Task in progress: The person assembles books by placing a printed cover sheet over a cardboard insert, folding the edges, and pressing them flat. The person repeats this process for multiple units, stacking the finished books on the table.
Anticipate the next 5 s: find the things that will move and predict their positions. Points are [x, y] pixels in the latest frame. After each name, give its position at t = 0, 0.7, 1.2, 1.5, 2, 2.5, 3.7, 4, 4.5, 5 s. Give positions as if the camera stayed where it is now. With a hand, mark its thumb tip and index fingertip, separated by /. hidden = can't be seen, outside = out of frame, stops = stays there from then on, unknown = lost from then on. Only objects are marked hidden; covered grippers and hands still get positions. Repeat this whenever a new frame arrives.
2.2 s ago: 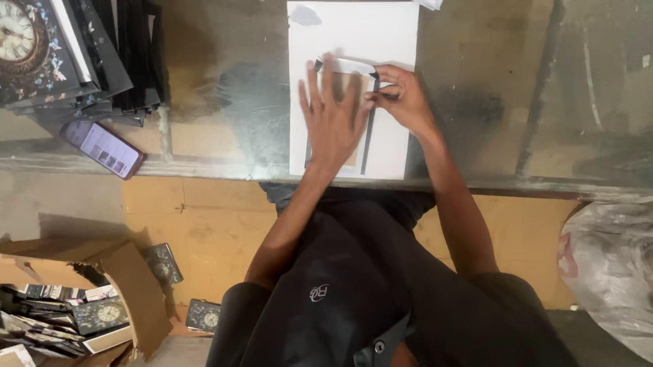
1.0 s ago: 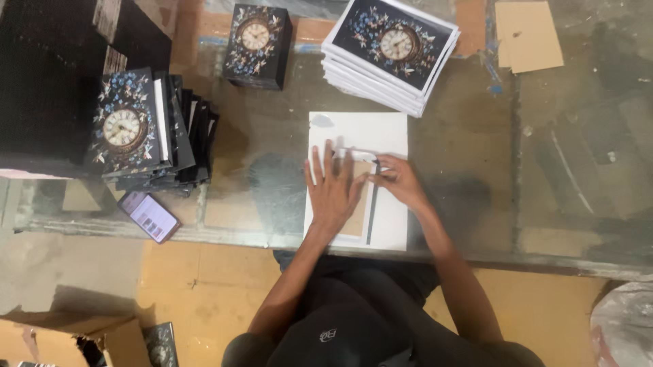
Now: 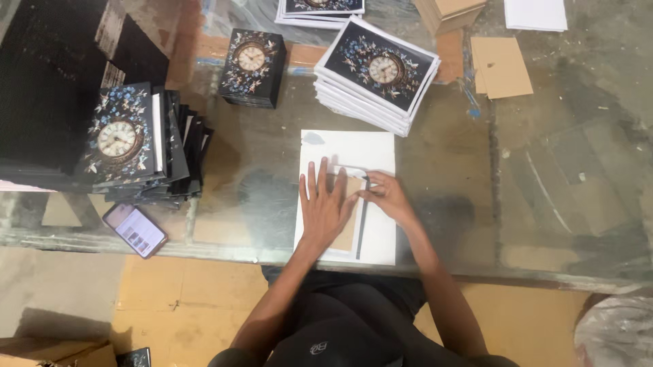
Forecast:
left hand: [352, 193]/[336, 168] [353, 196]/[327, 171] [364, 203]/[346, 176] [344, 195]/[340, 174] [322, 182]/[329, 179] [321, 171]/[324, 176] [319, 168]/[330, 177] [324, 170]/[329, 181] [321, 177]/[326, 178] [332, 198]/[334, 165]
right hand: [361, 194]/[363, 176] [360, 192]/[364, 173] [360, 191]/[363, 172] [364, 190]/[367, 172] [357, 195]/[357, 178] [355, 192]/[355, 172] [360, 183]/[360, 177] [361, 182]/[361, 177] [362, 180]/[361, 175] [360, 193]/[357, 185]

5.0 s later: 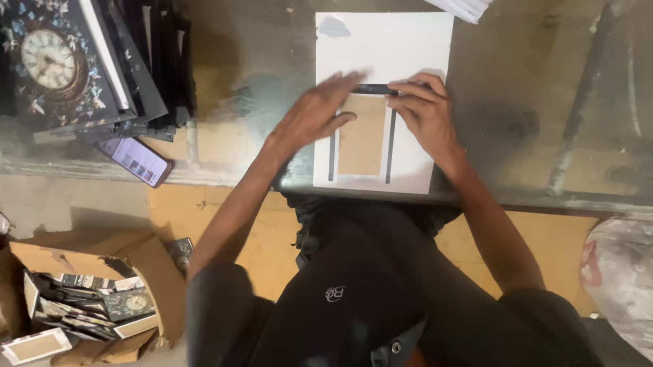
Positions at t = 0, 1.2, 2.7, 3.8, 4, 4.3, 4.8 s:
clock-print cover with cardboard insert: [361, 135] [365, 131] [360, 128] [423, 40] [427, 110] [411, 113] [404, 124]
left hand: [353, 116]/[359, 70] [369, 19]/[368, 13] [369, 20]/[373, 9] [375, 105]/[375, 69] [383, 143]/[389, 97] [370, 89]/[380, 90] [379, 82]/[393, 89]
right hand: [391, 107]/[388, 98] [373, 129]/[370, 110] [356, 153]/[399, 99] [440, 121]/[494, 90] [456, 98]/[478, 64] [446, 94]/[440, 84] [461, 85]/[434, 91]

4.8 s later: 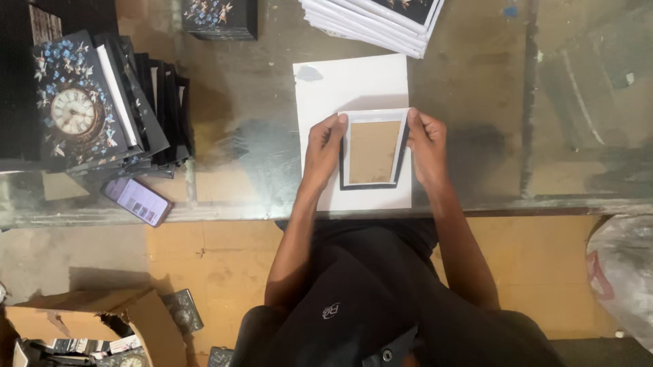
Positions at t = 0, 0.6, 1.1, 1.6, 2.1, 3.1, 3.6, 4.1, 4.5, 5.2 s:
clock-print cover with cardboard insert: [372, 149] [362, 150] [355, 150] [347, 159] [346, 164] [343, 168] [339, 161] [93, 101] [95, 82] [137, 95]
left hand: [344, 116]/[359, 121] [333, 115]/[349, 121] [328, 126]/[337, 120] [322, 138]/[325, 115] [334, 146]/[335, 133] [373, 95]/[386, 75] [348, 121]/[330, 114] [69, 147]/[32, 141] [15, 152]/[1, 151] [154, 154]/[70, 116]
right hand: [414, 111]/[394, 119] [387, 116]/[385, 119] [379, 120]/[376, 112] [363, 128]/[360, 122] [345, 161]/[339, 124] [343, 156]/[393, 116] [340, 193]/[374, 147] [396, 162]/[388, 162] [419, 151]/[434, 133] [415, 159]/[429, 141]

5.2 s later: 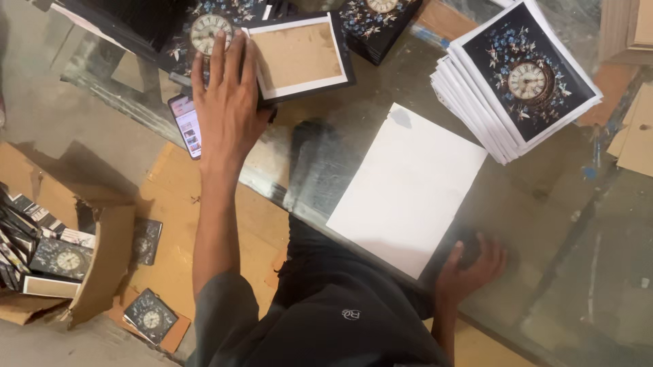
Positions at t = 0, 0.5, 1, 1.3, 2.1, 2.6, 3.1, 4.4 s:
clock-print cover with cardboard insert: [298, 57] [309, 60] [226, 46] [223, 33] [259, 27] stops
clock-print cover with cardboard insert: [525, 76] [525, 76] [525, 76] [525, 76] [580, 78] [604, 79] [609, 89] outside
left hand: [276, 107]/[249, 42] [266, 97]/[265, 59] [229, 81]/[231, 69] [247, 93]/[211, 36] [528, 145]/[552, 127] [545, 127]/[541, 119] [534, 133]/[524, 129] [647, 59]/[639, 50]
right hand: [461, 245]/[482, 237] [463, 246]/[479, 238] [462, 246]/[476, 237] [466, 243]/[480, 235] [484, 246]/[496, 241] [483, 244]/[490, 239] [486, 243]/[493, 238] [482, 241]/[487, 234]

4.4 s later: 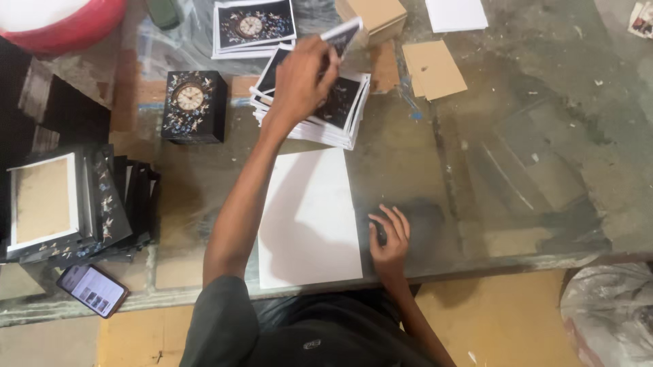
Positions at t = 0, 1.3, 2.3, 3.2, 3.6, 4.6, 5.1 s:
clock-print cover with cardboard insert: [332, 46] [313, 270] [320, 237] [315, 242] [316, 241] [346, 256] [328, 254]
left hand: [334, 60]/[329, 57] [303, 262]/[328, 232] [304, 233]/[309, 206] [321, 239]/[317, 221] [316, 258]/[287, 221] [282, 243]/[284, 218] [313, 234]/[321, 220]
right hand: [373, 225]/[373, 218] [348, 246]/[342, 229] [348, 219]/[336, 206] [332, 243]/[346, 200] [331, 245]/[351, 200] [377, 256]/[377, 250] [335, 232]/[334, 224]

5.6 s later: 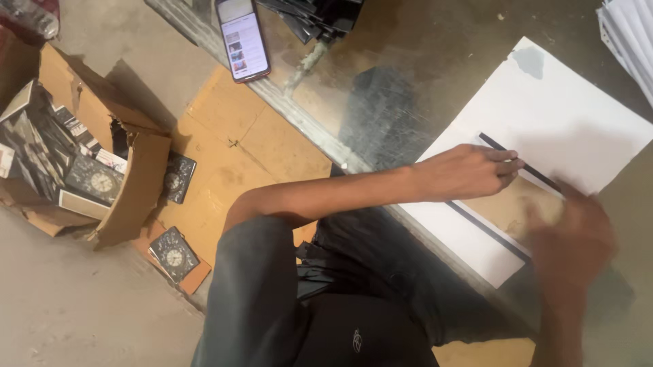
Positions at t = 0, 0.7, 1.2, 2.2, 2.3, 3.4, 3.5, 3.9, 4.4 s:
clock-print cover with cardboard insert: [510, 202] [519, 195] [522, 187] [497, 164] [511, 186] [486, 198] [484, 198] [487, 199] [481, 202]
left hand: [492, 178]/[510, 167] [504, 179]/[520, 174] [472, 190]/[478, 112] [506, 139]/[475, 138] [490, 166]/[465, 162] [523, 136]/[526, 138] [522, 138]/[530, 134] [500, 170]/[561, 132] [518, 166]/[542, 155]
right hand: [532, 207]/[550, 187] [527, 214]/[601, 193] [523, 207]/[604, 196] [482, 201]/[576, 187] [517, 208]/[603, 204] [565, 181]/[554, 176] [564, 184]/[556, 175] [539, 186]/[546, 182] [485, 203]/[518, 168]

